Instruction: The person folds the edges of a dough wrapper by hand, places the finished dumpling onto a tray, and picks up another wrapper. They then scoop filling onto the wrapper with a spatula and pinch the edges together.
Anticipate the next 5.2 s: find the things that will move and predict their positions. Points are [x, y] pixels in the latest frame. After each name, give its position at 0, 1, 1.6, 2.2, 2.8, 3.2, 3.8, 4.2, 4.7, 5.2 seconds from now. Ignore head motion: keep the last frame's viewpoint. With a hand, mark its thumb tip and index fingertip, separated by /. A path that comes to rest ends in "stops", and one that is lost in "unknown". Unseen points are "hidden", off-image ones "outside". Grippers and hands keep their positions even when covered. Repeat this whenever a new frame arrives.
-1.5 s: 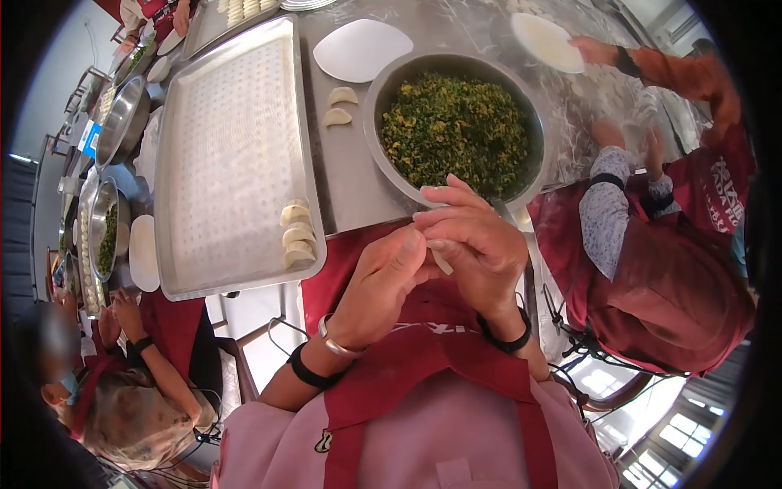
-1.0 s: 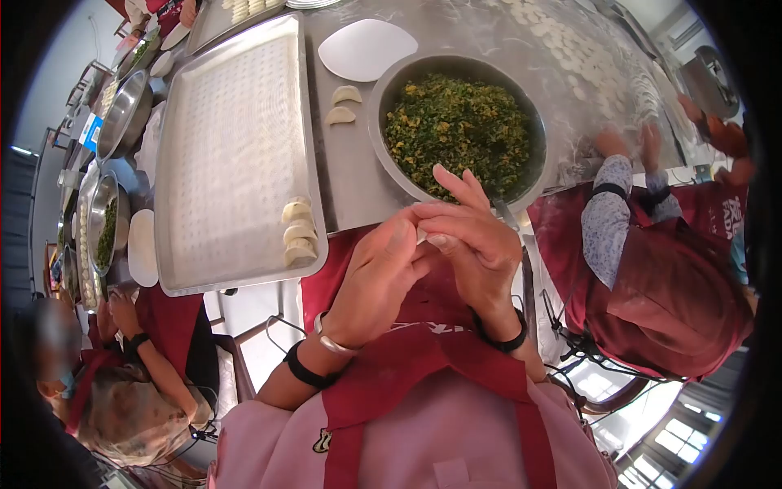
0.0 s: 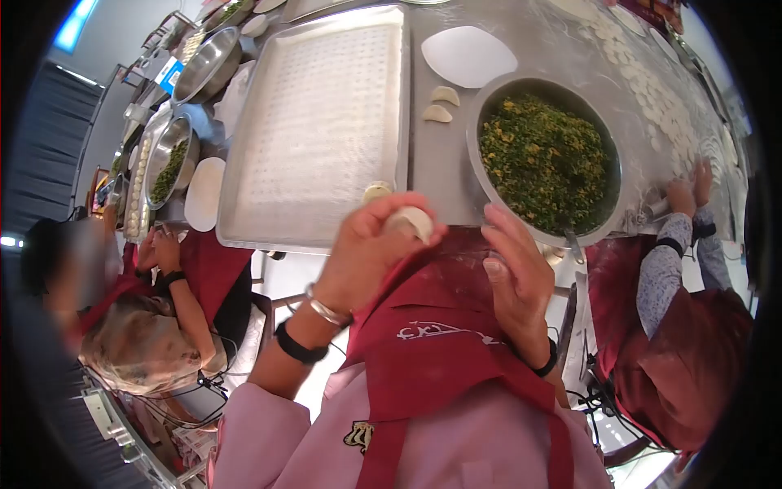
crescent dumpling: [412, 221] [383, 180] [377, 177] stops
crescent dumpling: [436, 114] [436, 114] [436, 114] [427, 117] [379, 119] [366, 156] [369, 160] [377, 161] stops
crescent dumpling: [445, 94] [445, 94] [445, 94] [445, 94] [445, 94] [445, 94] [445, 94] [424, 103] [395, 117] [363, 133]
left hand: [414, 229]/[423, 200] [375, 174]/[380, 161] [356, 201]/[356, 181] [321, 238]/[321, 220] [327, 241]/[326, 228] [326, 241]/[326, 229] [329, 238]/[329, 230] [329, 240]/[332, 228] [337, 245]/[340, 236] [332, 242]/[332, 233]
right hand: [484, 257]/[490, 228] [486, 264]/[485, 249] [428, 159]/[437, 124] [426, 117]/[431, 105] [377, 123]/[377, 113] [367, 149]/[363, 148] [367, 153]/[368, 151] [401, 89]/[397, 77] [435, 103]/[433, 105] [365, 130]/[367, 124]

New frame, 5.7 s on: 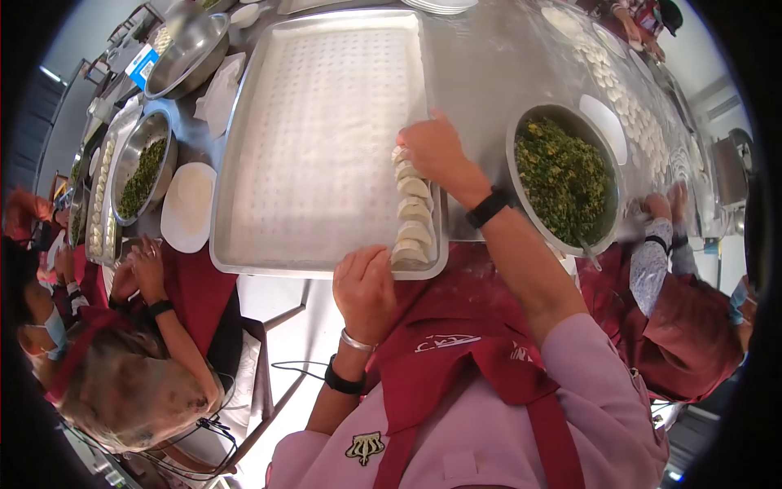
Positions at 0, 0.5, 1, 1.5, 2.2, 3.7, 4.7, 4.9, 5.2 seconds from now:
round dough wrapper: hidden [610, 142] [610, 142] [610, 142] [599, 149] [548, 284] [573, 289] [533, 280] [518, 274]
flat metal spatula: [589, 253] [589, 253] [589, 253] [589, 253] [589, 253] [589, 253] [589, 253] [589, 253] [554, 226]
left hand: [385, 263]/[388, 253] [400, 270]/[406, 256] [512, 281]/[516, 268] [538, 221]/[528, 202] [531, 261]/[534, 253] [551, 288]/[544, 271] [580, 297]/[580, 283] [537, 281]/[537, 272] [521, 270]/[521, 261]
right hand: [406, 150]/[405, 146] [504, 222]/[500, 208] [609, 235]/[608, 227] [603, 179]/[606, 180] [604, 156]/[599, 160] [717, 380]/[705, 394] [682, 283]/[675, 267] [581, 245]/[591, 228] [563, 230]/[568, 219]

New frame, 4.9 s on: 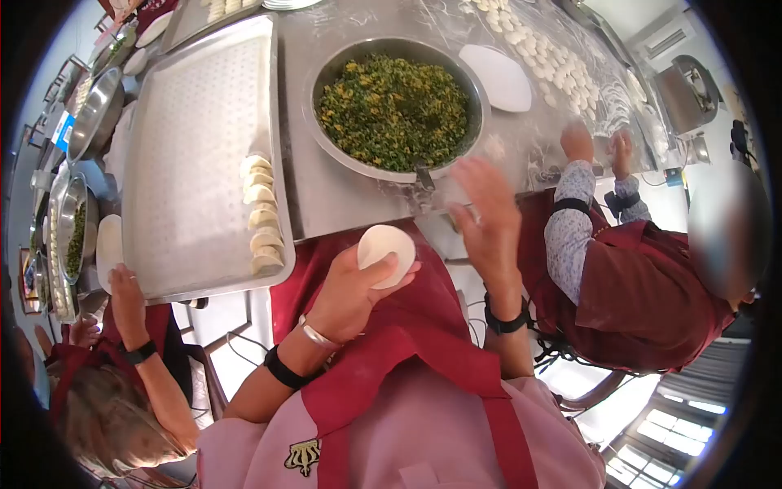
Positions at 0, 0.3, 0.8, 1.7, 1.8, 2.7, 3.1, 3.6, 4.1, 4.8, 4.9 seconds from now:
round dough wrapper: [386, 256] [362, 252] [351, 230] [366, 202] [363, 211] [292, 177] [333, 126] [338, 142] [343, 165] [302, 178] [302, 177]
flat metal spatula: [424, 178] [418, 183] [450, 126] [416, 134] [413, 139] [402, 128] [409, 113] [403, 131] [411, 157] [421, 126] [407, 126]
left hand: [394, 255]/[403, 243] [366, 247]/[376, 235] [350, 221]/[365, 209] [369, 195]/[377, 183] [369, 205]/[375, 192] [280, 167]/[296, 152] [299, 99]/[333, 93] [298, 121]/[338, 110] [299, 142]/[349, 132] [257, 166]/[298, 150] [257, 166]/[297, 150]
right hand: [456, 197]/[458, 171] [424, 184]/[422, 169] [461, 110]/[460, 109] [430, 121]/[427, 123] [432, 124]/[427, 127] [429, 107]/[422, 112] [447, 95]/[438, 96] [460, 123]/[449, 120] [455, 123]/[443, 129] [443, 104]/[439, 110] [426, 105]/[425, 112]

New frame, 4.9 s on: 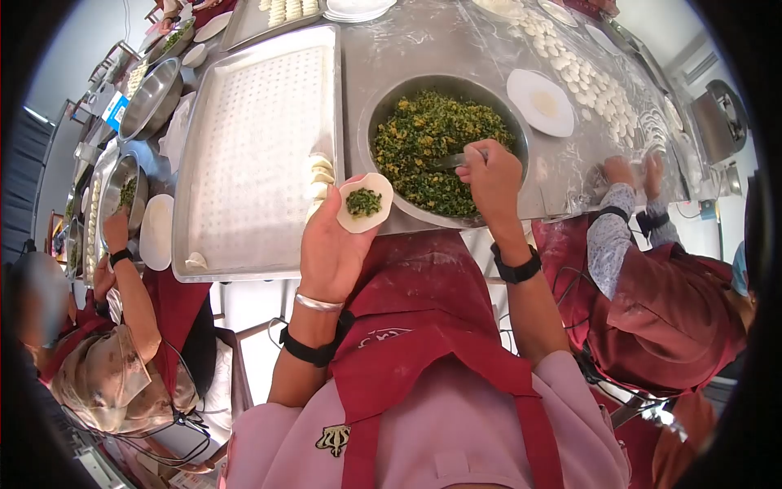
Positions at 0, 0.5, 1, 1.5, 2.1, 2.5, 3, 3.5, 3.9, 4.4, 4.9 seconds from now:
round dough wrapper: [364, 203] [360, 200] [378, 188] [388, 179] [404, 197] [406, 200] [411, 199] [423, 225] [433, 231] [427, 201] [428, 200]
flat metal spatula: [453, 160] [451, 160] [467, 157] [420, 190] [454, 184] [468, 192] hidden hidden hidden hidden hidden
left hand: [326, 187]/[361, 178] [326, 186]/[353, 174] [343, 173]/[376, 164] [354, 157]/[391, 151] [369, 171]/[408, 168] [380, 177]/[410, 173] [386, 186]/[412, 169] [406, 208]/[431, 192] [419, 216]/[443, 200] [418, 207]/[419, 177] [415, 211]/[413, 179]
right hand: [472, 147]/[470, 152] [473, 146]/[469, 149] [508, 147]/[498, 150] [458, 224]/[453, 213] [499, 169]/[487, 173] [515, 180]/[501, 181] [479, 226]/[483, 203] [438, 249]/[436, 237] [441, 223]/[444, 213] [449, 204]/[458, 176] [449, 211]/[460, 188]

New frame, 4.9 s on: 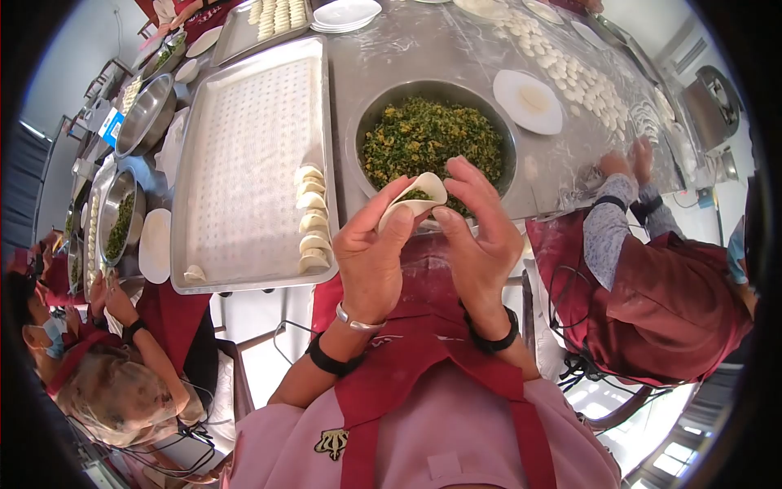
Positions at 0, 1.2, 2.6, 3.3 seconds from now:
round dough wrapper: [415, 198] [414, 207] [432, 224] [415, 231]
left hand: [403, 209]/[401, 179] [410, 216]/[410, 185] [424, 229]/[427, 197] [422, 241]/[431, 208]
right hand: [437, 207]/[447, 184] [431, 209]/[433, 194] [432, 225]/[432, 190] [427, 231]/[426, 216]

